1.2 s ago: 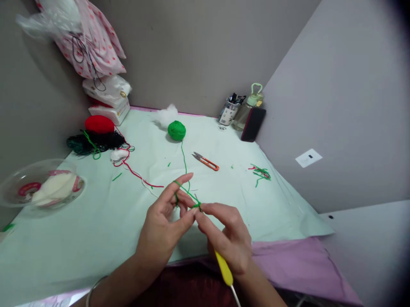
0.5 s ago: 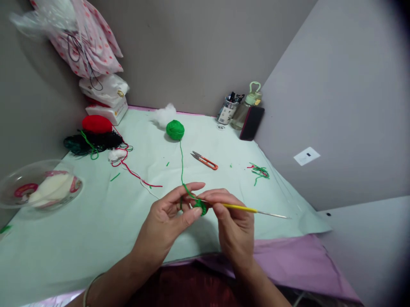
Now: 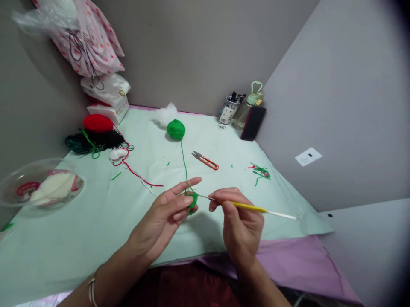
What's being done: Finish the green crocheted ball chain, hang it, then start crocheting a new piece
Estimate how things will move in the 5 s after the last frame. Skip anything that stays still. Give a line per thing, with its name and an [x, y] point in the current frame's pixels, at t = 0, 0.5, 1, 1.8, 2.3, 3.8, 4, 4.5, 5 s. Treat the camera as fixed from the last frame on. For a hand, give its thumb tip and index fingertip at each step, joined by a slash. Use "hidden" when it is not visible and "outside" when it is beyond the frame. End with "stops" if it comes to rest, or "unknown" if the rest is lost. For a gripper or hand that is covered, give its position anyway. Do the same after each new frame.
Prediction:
yellow-handled crochet hook: [243, 206] [241, 205] [241, 194] [231, 254] [242, 208] [249, 203] [252, 217] [239, 260] [243, 243]
small green crochet piece: [192, 200] [201, 205] [200, 210] [201, 207] [202, 210] [198, 208] [197, 205] stops
left hand: [197, 196]/[201, 180] [205, 206]/[199, 180] [199, 201]/[198, 181] [203, 204]/[202, 182] [202, 204]/[200, 183] [198, 205]/[198, 188] [196, 204]/[199, 188] [196, 202]/[197, 183] [196, 200]/[191, 176]
right hand: [222, 200]/[215, 196] [217, 199]/[210, 198] [228, 194]/[217, 199] [205, 218]/[198, 211] [221, 201]/[212, 201] [227, 201]/[216, 201] [225, 209]/[214, 207] [210, 221]/[200, 215] [211, 223]/[200, 214]

